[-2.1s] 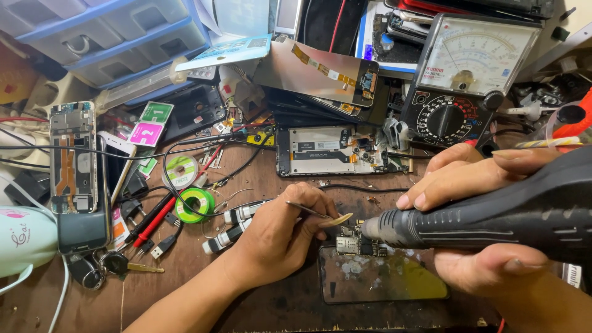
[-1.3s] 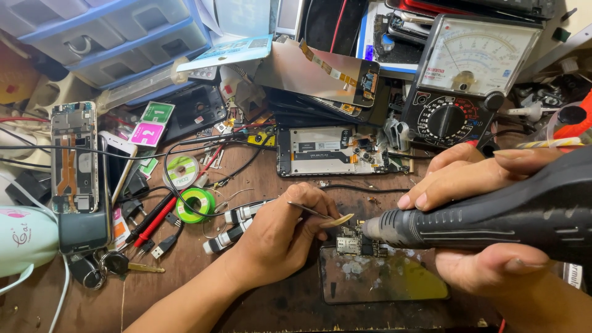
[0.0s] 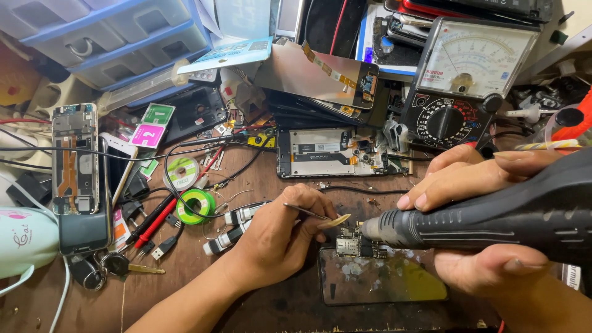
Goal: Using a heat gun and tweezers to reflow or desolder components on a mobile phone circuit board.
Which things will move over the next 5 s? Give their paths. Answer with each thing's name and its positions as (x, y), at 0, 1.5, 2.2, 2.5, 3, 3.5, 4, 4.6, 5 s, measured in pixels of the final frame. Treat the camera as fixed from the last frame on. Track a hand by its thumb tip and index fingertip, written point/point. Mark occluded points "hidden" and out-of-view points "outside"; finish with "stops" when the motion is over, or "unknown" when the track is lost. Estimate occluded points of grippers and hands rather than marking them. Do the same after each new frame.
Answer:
right hand: (531, 275)/(499, 159) (528, 275)/(492, 168) (527, 274)/(493, 161) (529, 273)/(437, 202) (529, 271)/(430, 205) (530, 273)/(500, 152) (530, 273)/(502, 157) stops

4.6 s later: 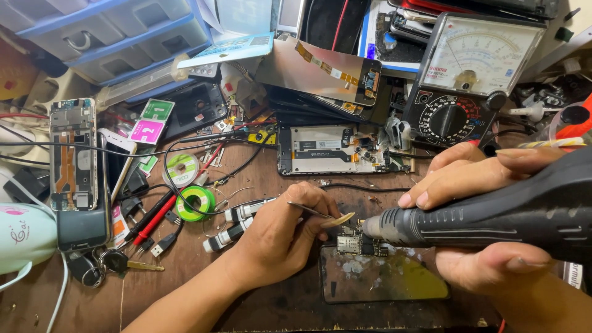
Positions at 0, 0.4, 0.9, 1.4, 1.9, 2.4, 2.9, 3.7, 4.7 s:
right hand: (537, 276)/(506, 155) (539, 276)/(510, 158) (535, 275)/(505, 157) (539, 272)/(509, 161) (538, 272)/(440, 200) (532, 277)/(500, 151) (533, 271)/(434, 202) (532, 275)/(473, 164) (538, 272)/(438, 202)

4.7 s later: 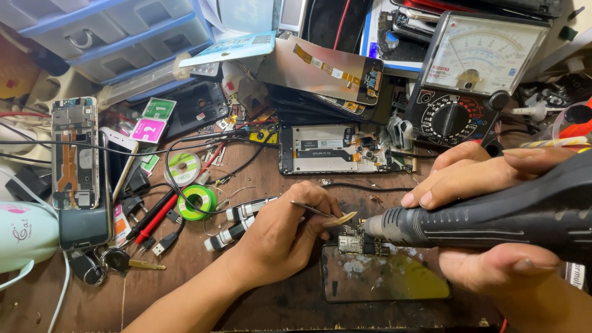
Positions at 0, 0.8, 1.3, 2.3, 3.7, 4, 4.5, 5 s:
right hand: (544, 273)/(441, 202) (543, 278)/(439, 201) (542, 275)/(438, 203) (548, 276)/(437, 200) (539, 277)/(437, 202) (538, 274)/(450, 187) (541, 270)/(438, 200) (542, 270)/(442, 201)

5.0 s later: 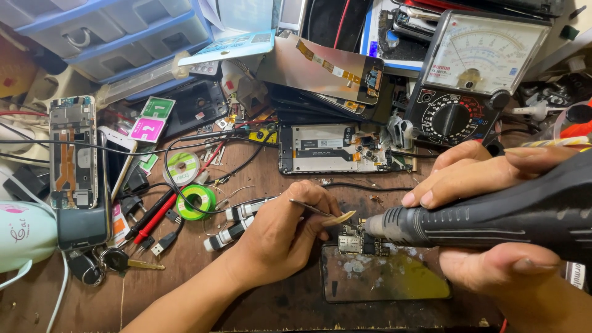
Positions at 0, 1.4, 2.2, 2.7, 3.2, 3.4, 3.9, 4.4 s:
right hand: (544, 271)/(442, 201) (539, 273)/(452, 185) (537, 275)/(452, 191) (537, 274)/(442, 198) (537, 275)/(441, 198) stops

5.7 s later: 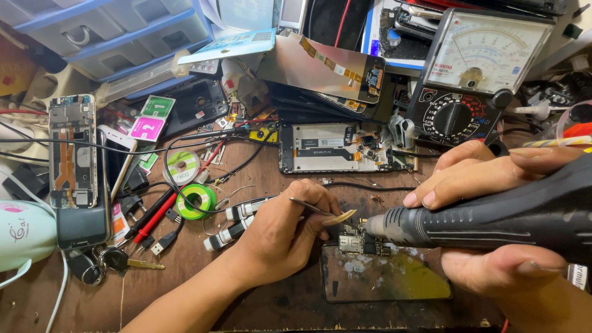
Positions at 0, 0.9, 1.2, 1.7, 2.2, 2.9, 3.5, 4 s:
black heat gun: (500, 216) (500, 215) (498, 217) (487, 216) (476, 212) (473, 206) (477, 206) (478, 207)
left hand: (321, 213)/(323, 213) (322, 212)/(324, 213) (321, 212)/(325, 213) (319, 213)/(324, 209) (320, 212)/(324, 211) (318, 211)/(320, 199) (321, 211)/(323, 209) (323, 213)/(325, 209)
right hand: (543, 277)/(446, 198) (541, 277)/(444, 198) (538, 281)/(445, 198) (523, 275)/(438, 203) (512, 261)/(494, 158) (496, 253)/(474, 152) (509, 258)/(489, 153) (511, 257)/(498, 150)

